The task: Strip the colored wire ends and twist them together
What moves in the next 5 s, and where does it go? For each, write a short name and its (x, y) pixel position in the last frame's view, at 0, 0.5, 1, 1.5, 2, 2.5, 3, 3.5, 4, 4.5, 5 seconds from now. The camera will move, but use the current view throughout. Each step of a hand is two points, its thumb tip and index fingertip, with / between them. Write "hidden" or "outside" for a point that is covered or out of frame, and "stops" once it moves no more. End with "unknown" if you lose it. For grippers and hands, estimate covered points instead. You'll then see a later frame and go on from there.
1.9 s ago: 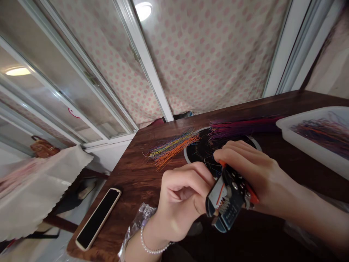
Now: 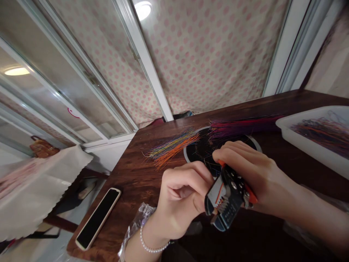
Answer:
black and orange wire stripper: (233, 189) (233, 190) (234, 191) (233, 189) (233, 189) (232, 189) (232, 188) (235, 183) (244, 161) (254, 157) (249, 157)
thin orange wire: (214, 216) (215, 217) (215, 217) (214, 215) (214, 215) (215, 216) (211, 211) (215, 207) (224, 202) (234, 206) (231, 195)
left hand: (214, 209)/(206, 214) (214, 210)/(207, 214) (223, 224)/(203, 216) (226, 218)/(201, 212) (225, 222)/(202, 215) (221, 217)/(204, 213) (223, 218)/(201, 210) (223, 205)/(208, 214) (224, 201)/(228, 208) (228, 193)/(235, 202) (218, 187)/(231, 199)
right hand: (220, 171)/(220, 174) (217, 174)/(219, 176) (215, 177)/(218, 175) (218, 175)/(220, 176) (216, 177)/(220, 177) (213, 180)/(217, 176) (214, 181)/(218, 176) (223, 167)/(219, 165) (217, 177)/(221, 189) (224, 175)/(229, 186) (220, 177)/(216, 179)

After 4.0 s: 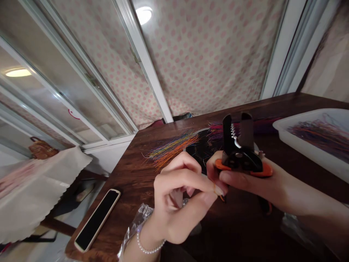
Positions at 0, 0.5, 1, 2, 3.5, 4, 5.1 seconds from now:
black and orange wire stripper: (240, 159) (249, 155) (245, 156) (265, 147) (295, 163) (292, 163) (226, 173)
thin orange wire: (221, 196) (232, 201) (228, 192) (217, 173) (219, 173) (216, 172) (207, 175)
left hand: (222, 195)/(226, 202) (226, 190)/(232, 198) (217, 184)/(229, 195) (212, 178)/(216, 185) (207, 174)/(213, 182) (204, 174)/(211, 180) (199, 178)/(203, 183)
right hand: (215, 174)/(220, 186) (221, 172)/(227, 183) (218, 175)/(215, 177) (218, 167)/(223, 165) (225, 160)/(236, 159) (221, 162)/(230, 162) (231, 169)/(215, 157)

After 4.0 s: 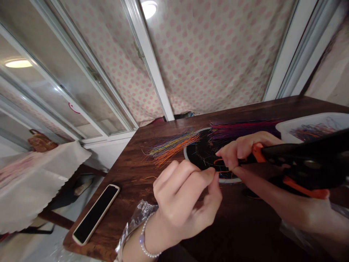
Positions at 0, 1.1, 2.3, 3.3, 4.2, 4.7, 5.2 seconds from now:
black and orange wire stripper: (304, 164) (230, 173) (232, 176) (236, 159) (220, 164) (221, 162) (223, 155)
thin orange wire: (221, 171) (212, 174) (216, 182) (214, 161) (185, 143) (193, 158) (199, 149)
left hand: (208, 172)/(216, 179) (204, 177)/(208, 182) (202, 184)/(210, 187) (225, 185)/(222, 214) (168, 158)/(176, 124) (199, 163)/(206, 178) (199, 156)/(201, 177)
right hand: (226, 161)/(237, 161) (235, 169)/(220, 156) (240, 172)/(225, 166) (227, 161)/(226, 161) (227, 167)/(226, 167) (231, 166)/(226, 162) (222, 159)/(221, 159)

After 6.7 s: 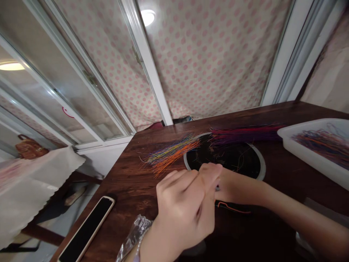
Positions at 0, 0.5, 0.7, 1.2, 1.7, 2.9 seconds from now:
black and orange wire stripper: (219, 202) (232, 207) stops
thin orange wire: (203, 186) (209, 190) (210, 200) (217, 184) (221, 179) (218, 182)
left hand: (209, 178)/(223, 170) (213, 188)/(222, 176) (205, 191)/(224, 179) (223, 190)/(230, 179) (219, 188)/(229, 183) (217, 190)/(230, 184)
right hand: (206, 186)/(202, 186) (248, 188)/(240, 191) (249, 201)/(247, 199) (242, 197)/(241, 206) (242, 197)/(244, 210) (238, 192)/(244, 203)

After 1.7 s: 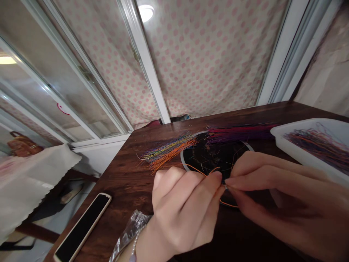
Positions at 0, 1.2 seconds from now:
right hand: (231, 189)/(232, 199) (227, 183)/(233, 194)

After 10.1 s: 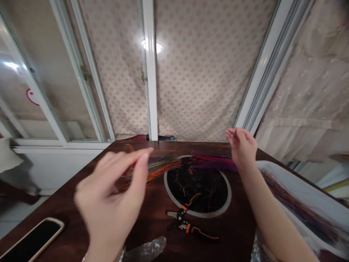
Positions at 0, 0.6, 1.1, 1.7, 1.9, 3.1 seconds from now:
thin orange wire: (151, 151) (191, 163) (203, 175) (202, 177) (206, 176) (203, 180)
left hand: (146, 159)/(149, 153) (192, 164)/(191, 179) (197, 176)/(205, 186) (201, 179)/(208, 187) (202, 177)/(207, 185) (201, 180)/(202, 194)
right hand: (237, 123)/(236, 129) (219, 167)/(214, 154) (205, 178)/(202, 175) (206, 179)/(205, 181) (207, 177)/(205, 181) (214, 183)/(208, 186)

